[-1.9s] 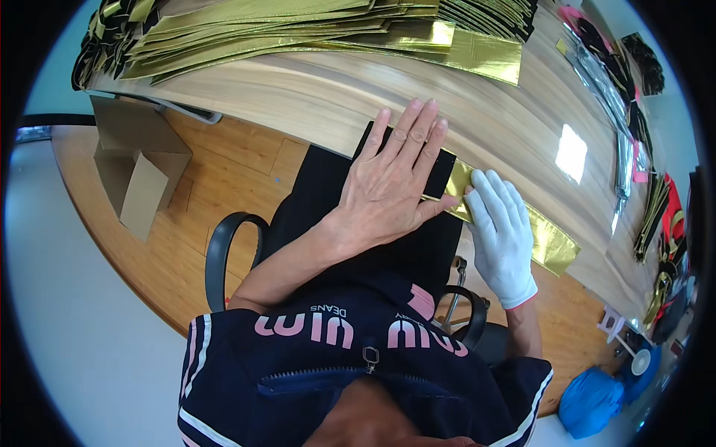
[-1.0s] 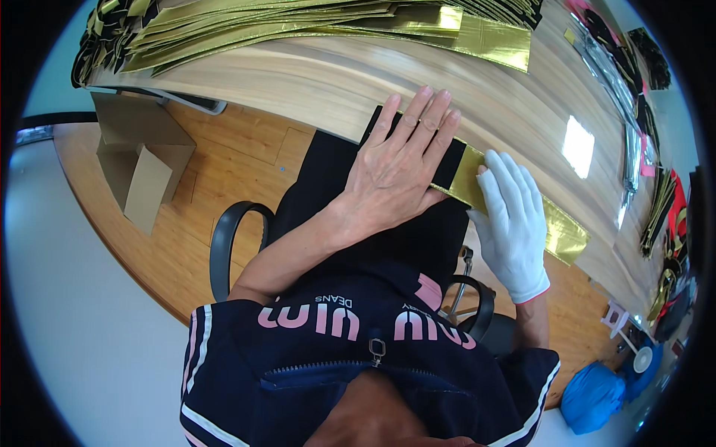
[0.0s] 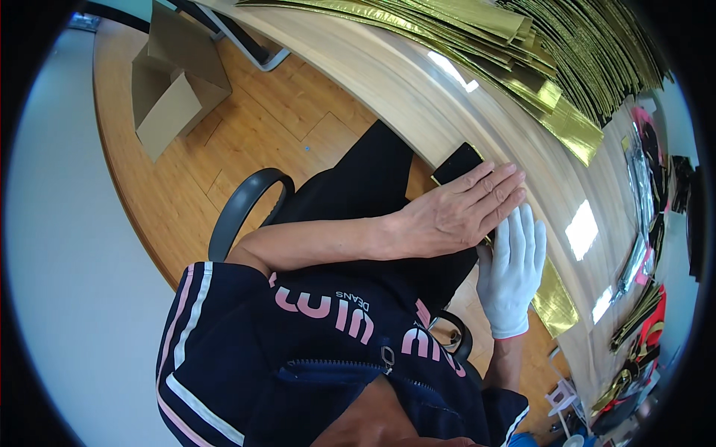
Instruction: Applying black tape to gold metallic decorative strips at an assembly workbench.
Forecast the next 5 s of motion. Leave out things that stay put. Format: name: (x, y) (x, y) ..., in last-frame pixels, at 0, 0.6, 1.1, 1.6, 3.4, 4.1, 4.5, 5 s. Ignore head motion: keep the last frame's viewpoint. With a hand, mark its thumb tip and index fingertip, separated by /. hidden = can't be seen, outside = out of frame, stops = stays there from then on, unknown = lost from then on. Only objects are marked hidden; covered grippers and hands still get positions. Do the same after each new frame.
gold strip with black backing: (506, 226) (492, 217) (494, 213) (489, 213) (508, 241) (516, 245) stops
left hand: (487, 222)/(518, 187) (445, 200)/(493, 163) (426, 197)/(468, 122) (409, 162)/(462, 148) (455, 234)/(508, 220) (465, 227)/(510, 206) (476, 226)/(511, 206) (479, 228)/(513, 210)
right hand: (489, 247)/(501, 211) (484, 249)/(497, 214) (480, 249)/(495, 214) (485, 250)/(498, 215) (550, 323)/(545, 318) (555, 304)/(578, 295) (554, 323)/(572, 317) (558, 325)/(576, 321)

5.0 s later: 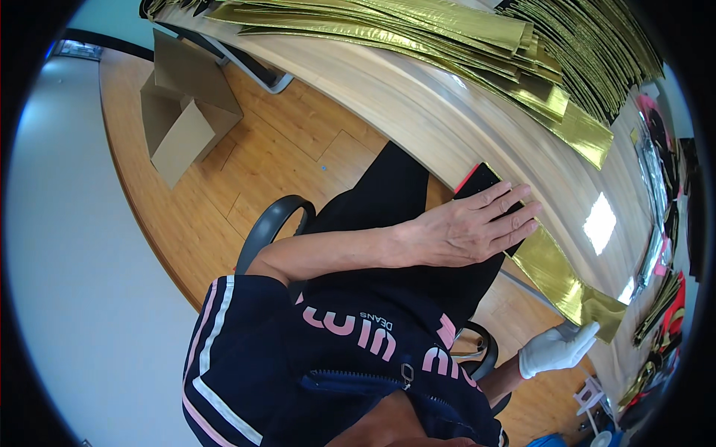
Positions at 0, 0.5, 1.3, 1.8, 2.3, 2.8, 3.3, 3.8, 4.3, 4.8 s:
gold strip with black backing: (537, 255) (537, 255) (518, 237) (513, 231) (513, 231) (516, 233) (515, 228) stops
left hand: (499, 241)/(531, 221) (496, 240)/(529, 222) (476, 242)/(516, 212) (475, 246)/(523, 198) (478, 244)/(527, 206) (473, 231)/(517, 217) stops
right hand: (581, 327)/(598, 322) (578, 326)/(594, 324) (498, 260)/(532, 237) (500, 259)/(529, 233) (493, 256)/(520, 232) (487, 256)/(525, 232) (488, 239)/(547, 222) (498, 230)/(551, 221) stops

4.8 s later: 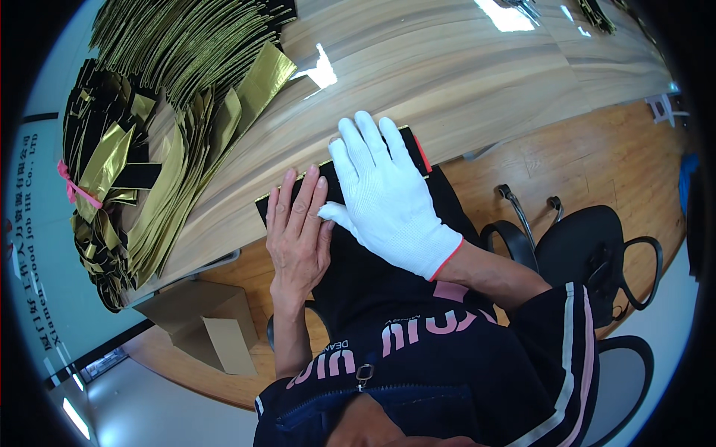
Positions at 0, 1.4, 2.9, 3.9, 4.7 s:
gold strip with black backing: (337, 181) (346, 183) (351, 179) (337, 156) hidden
left hand: (329, 215)/(324, 177) (333, 216)/(329, 176) (332, 212)/(334, 174) (336, 240)/(319, 212) (321, 226)/(311, 208)
right hand: (323, 208)/(340, 140) (408, 195)/(398, 134) (442, 160)/(413, 144) (408, 116)/(375, 102) unknown

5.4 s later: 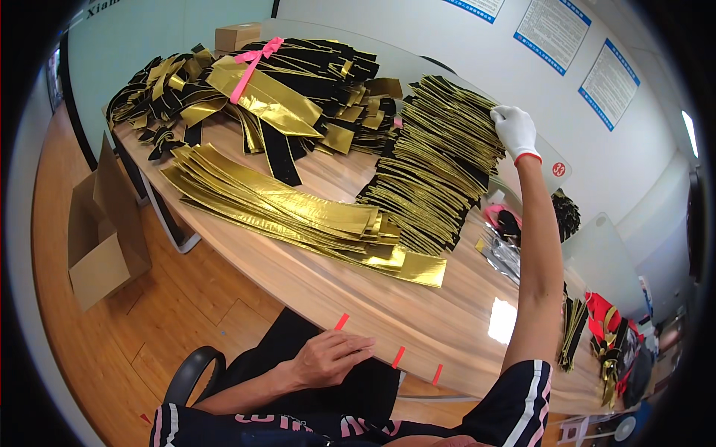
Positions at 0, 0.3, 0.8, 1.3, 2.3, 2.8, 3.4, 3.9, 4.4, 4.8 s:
gold strip with black backing: (283, 194) (283, 194) (283, 194) (283, 194) (289, 194) (355, 308) (389, 336) (384, 336) (397, 342) (401, 345)
left hand: (352, 359)/(372, 350) (351, 357)/(372, 349) (352, 357)/(370, 349) (359, 358)/(374, 351) (350, 353)/(367, 344) (333, 312)/(346, 294) (347, 351)/(357, 339) (314, 320)/(312, 318) (337, 330)/(325, 329) (339, 332)/(325, 330)
right hand: (494, 110)/(493, 110) (490, 114)/(490, 113) (493, 120)/(493, 118) (488, 111)/(500, 124) (371, 227)/(370, 220) (476, 376)/(469, 366) (376, 317)/(374, 291) (351, 328)/(341, 297) (354, 310)/(354, 303) (358, 307)/(357, 300)

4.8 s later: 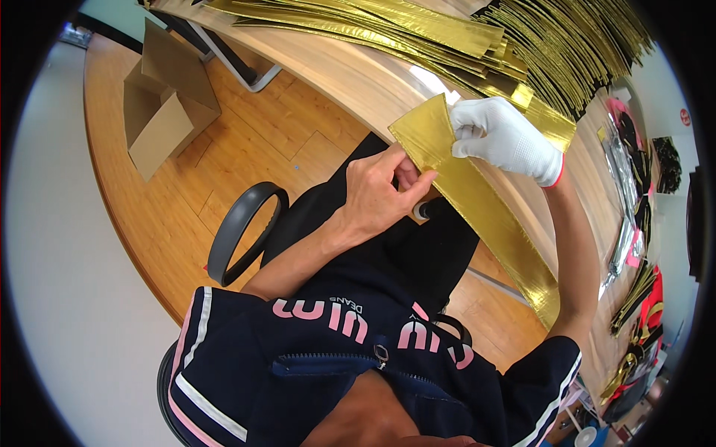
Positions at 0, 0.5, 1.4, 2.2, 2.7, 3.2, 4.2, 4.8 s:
gold strip with black backing: (494, 215) (497, 220) (499, 232) (499, 235) (496, 234) (488, 235) (490, 224) (493, 223)
left hand: (430, 175)/(413, 169) (429, 174)/(424, 167) (414, 181)/(431, 175) (428, 212)/(460, 193) (437, 210)/(469, 196) (426, 196)/(465, 170) (457, 230)/(492, 207) (458, 217)/(481, 182)
right hand: (461, 149)/(461, 139) (464, 149)/(458, 138) (468, 154)/(464, 151) (470, 155)/(461, 148) (481, 163)/(468, 144) (443, 252)/(471, 204) (465, 226)/(479, 192) (471, 235)/(481, 200)

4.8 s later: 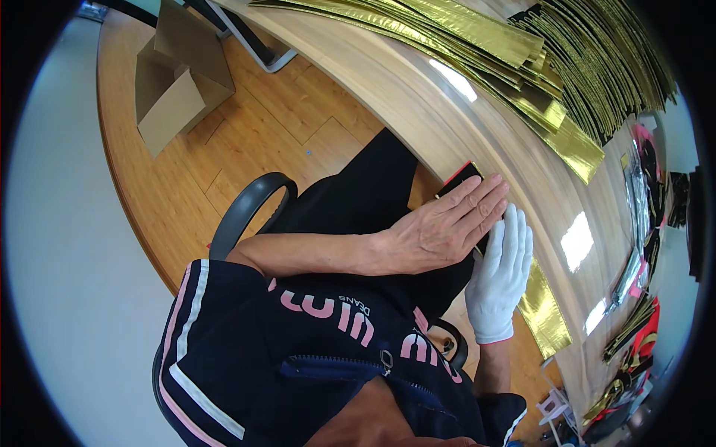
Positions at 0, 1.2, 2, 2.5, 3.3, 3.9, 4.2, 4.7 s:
gold strip with black backing: (508, 246) (511, 265) (495, 231) stops
left hand: (472, 232)/(500, 199) (444, 239)/(502, 229) (441, 237)/(463, 218) (445, 238)/(494, 209) (440, 232)/(490, 222) (439, 227)/(491, 220) stops
right hand: (482, 250)/(497, 217) (539, 338)/(537, 330) (474, 248)/(513, 228) (479, 255)/(508, 235) (462, 257)/(504, 234) (468, 249)/(525, 240) (467, 242)/(523, 238) (478, 244)/(528, 239)

